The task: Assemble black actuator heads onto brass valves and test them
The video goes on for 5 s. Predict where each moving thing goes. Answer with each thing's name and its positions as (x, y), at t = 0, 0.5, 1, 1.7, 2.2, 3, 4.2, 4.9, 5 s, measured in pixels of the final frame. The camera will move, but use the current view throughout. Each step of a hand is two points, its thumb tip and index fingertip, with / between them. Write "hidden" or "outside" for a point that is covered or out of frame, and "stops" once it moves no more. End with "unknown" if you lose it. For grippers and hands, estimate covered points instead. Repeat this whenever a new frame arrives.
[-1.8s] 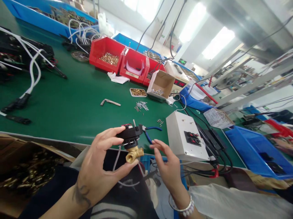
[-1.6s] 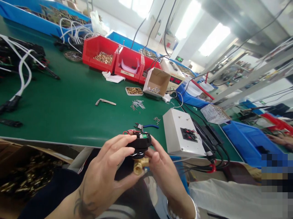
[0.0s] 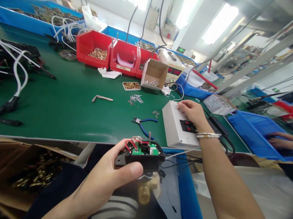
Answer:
black actuator head with white cable: (141, 157) (141, 166) (140, 168) (141, 167) (138, 150) (135, 145) (142, 157) (136, 146) (133, 147)
brass valve with black collar: (146, 190) hidden hidden hidden (142, 180) (134, 172) hidden (131, 175) (129, 175)
left hand: (147, 161)/(145, 144) (154, 185)/(142, 150) (155, 186)/(141, 150) (153, 178)/(143, 147) (133, 146)/(145, 142) (126, 138)/(137, 135) (146, 167)/(138, 142) (124, 137)/(138, 138) (120, 137)/(138, 140)
right hand: (176, 103)/(177, 105) (178, 101)/(178, 106) (180, 98)/(179, 108) (180, 98)/(179, 108) (179, 98)/(179, 108) (185, 95)/(179, 108) (147, 158)/(146, 136) (178, 104)/(179, 104) (177, 105)/(178, 105)

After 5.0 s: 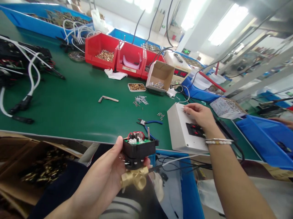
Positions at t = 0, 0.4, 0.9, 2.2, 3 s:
black actuator head with white cable: (139, 149) (135, 151) (112, 155) (108, 163) (108, 161)
brass valve with black collar: (135, 178) (131, 182) (109, 191) (101, 201) (103, 198)
left hand: (127, 139)/(144, 142) (122, 138)/(143, 149) (129, 150)/(135, 150) (120, 134)/(132, 159) (121, 133)/(133, 158)
right hand: (182, 107)/(184, 108) (183, 108)/(184, 108) (181, 108)/(182, 108) (191, 96)/(185, 108) (192, 96)/(186, 109)

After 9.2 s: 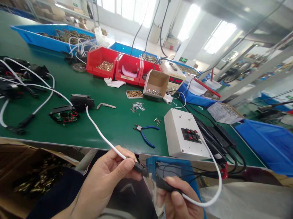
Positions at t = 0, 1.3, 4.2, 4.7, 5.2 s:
black actuator head with white cable: (82, 102) (84, 104) (124, 125) stops
white test cable with black connector: hidden (192, 188) hidden (186, 170) (188, 167)
left hand: (135, 157)/(135, 162) (133, 189)/(133, 192) unknown

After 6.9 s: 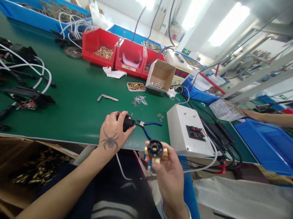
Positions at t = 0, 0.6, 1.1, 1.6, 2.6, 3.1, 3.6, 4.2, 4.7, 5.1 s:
black actuator head with white cable: (127, 122) (128, 165) (130, 169) (131, 160) (117, 141) (117, 139) (125, 153) (120, 149) stops
brass valve with black collar: (156, 151) (158, 135) (158, 135) (158, 135) (161, 133) (159, 166) (147, 158) (144, 177) (142, 189) (150, 182)
left hand: (132, 124)/(126, 114) (129, 168)/(120, 132) (136, 172)/(132, 146) (131, 166)/(133, 158) (109, 126)/(121, 126) (111, 128)/(122, 128) (121, 138)/(134, 143) (111, 133)/(130, 138) (106, 132)/(126, 132) (107, 132)/(128, 131)
right hand: (151, 158)/(155, 144) (166, 155)/(143, 137) (152, 163)/(135, 147) (149, 161)/(141, 143) (154, 136)/(159, 129) (148, 176)/(156, 150) (146, 173)/(145, 147) (157, 195)/(138, 164) (159, 210)/(136, 172) (168, 198)/(144, 167)

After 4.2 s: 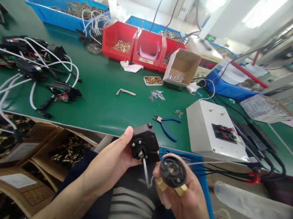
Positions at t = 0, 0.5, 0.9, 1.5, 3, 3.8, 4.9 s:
black actuator head with white cable: (144, 142) (142, 142) (143, 143) (139, 140) (167, 149) (168, 158) (135, 133)
brass valve with black collar: (172, 174) (172, 186) (180, 180) (151, 170) (176, 185) (179, 190) (151, 160)
left hand: (133, 126)/(153, 132) (128, 125)/(149, 126) (129, 124)/(150, 125) (130, 136)/(137, 118) (163, 175)/(160, 140) (165, 183)/(160, 152) (141, 125)/(135, 106)
right hand: (190, 194)/(161, 159) (194, 211)/(160, 167) (205, 201)/(168, 163) (163, 184)/(151, 153) (215, 156)/(179, 129) (201, 139)/(174, 144) (154, 157)/(153, 138)

